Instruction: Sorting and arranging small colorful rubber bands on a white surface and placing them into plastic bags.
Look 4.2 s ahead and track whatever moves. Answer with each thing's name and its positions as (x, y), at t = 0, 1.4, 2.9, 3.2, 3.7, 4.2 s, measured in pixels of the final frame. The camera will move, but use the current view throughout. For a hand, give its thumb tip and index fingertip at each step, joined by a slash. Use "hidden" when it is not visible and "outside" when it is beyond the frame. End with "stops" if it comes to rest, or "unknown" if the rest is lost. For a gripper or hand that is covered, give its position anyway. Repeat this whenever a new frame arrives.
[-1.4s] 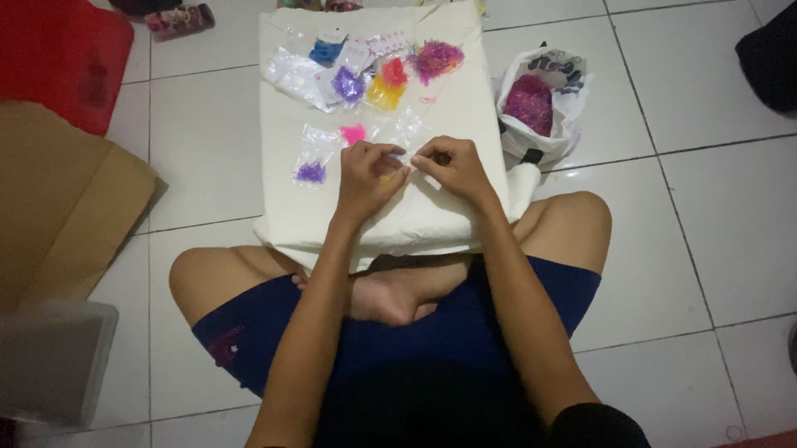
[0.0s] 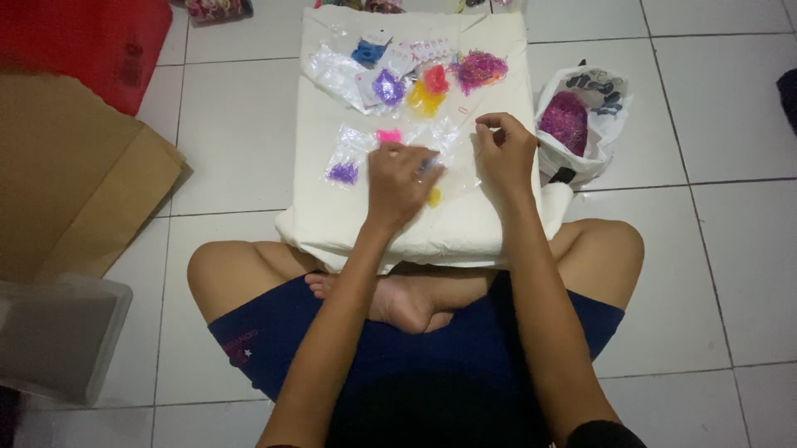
small plastic bag of pink rubber bands: (390, 134) (418, 165) (370, 146) (377, 135) stops
left hand: (431, 160)/(430, 153) (434, 174)/(421, 158) (366, 151)/(351, 129) (392, 156)/(366, 118) (417, 165)/(399, 141) (420, 166)/(406, 151)
right hand: (482, 131)/(476, 125) (473, 136)/(468, 138) (477, 114)/(472, 115) (478, 118)/(471, 118) stops

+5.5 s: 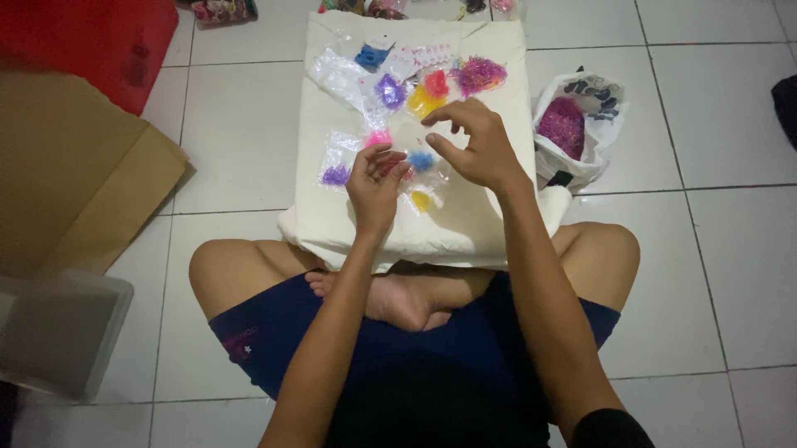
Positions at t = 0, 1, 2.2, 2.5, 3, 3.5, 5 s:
small plastic bag of red rubber bands: (394, 165) (387, 157) (375, 158) (379, 160) (369, 158) (382, 175) (382, 175)
left hand: (408, 163)/(389, 144) (399, 164)/(382, 138) (393, 165)/(377, 137) (394, 166)/(379, 137) (381, 172)/(373, 145) (370, 128)/(354, 116) (349, 155)/(320, 138)
right hand: (429, 135)/(423, 123) (470, 110)/(477, 109) (500, 109)/(494, 96) (498, 110)/(494, 103) (498, 116)/(498, 105) (490, 129)/(491, 120) (480, 129)/(477, 129)

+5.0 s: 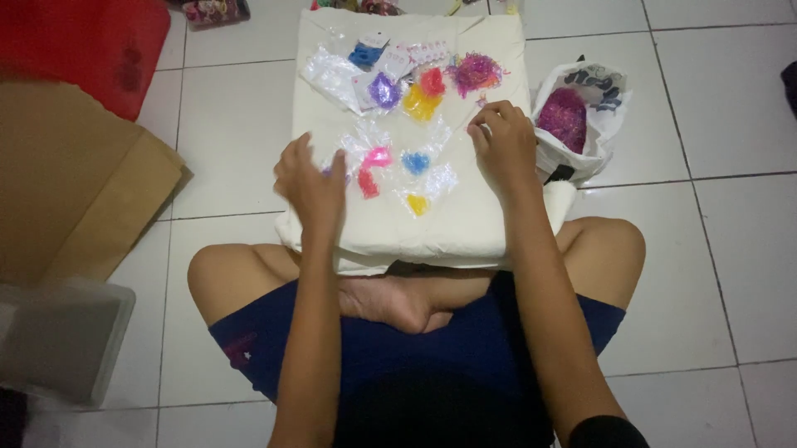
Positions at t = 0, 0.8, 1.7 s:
small plastic bag of pink rubber bands: (377, 153) (377, 153) (417, 179)
left hand: (342, 155)/(313, 139) (375, 139)/(350, 124) (421, 170)/(410, 165)

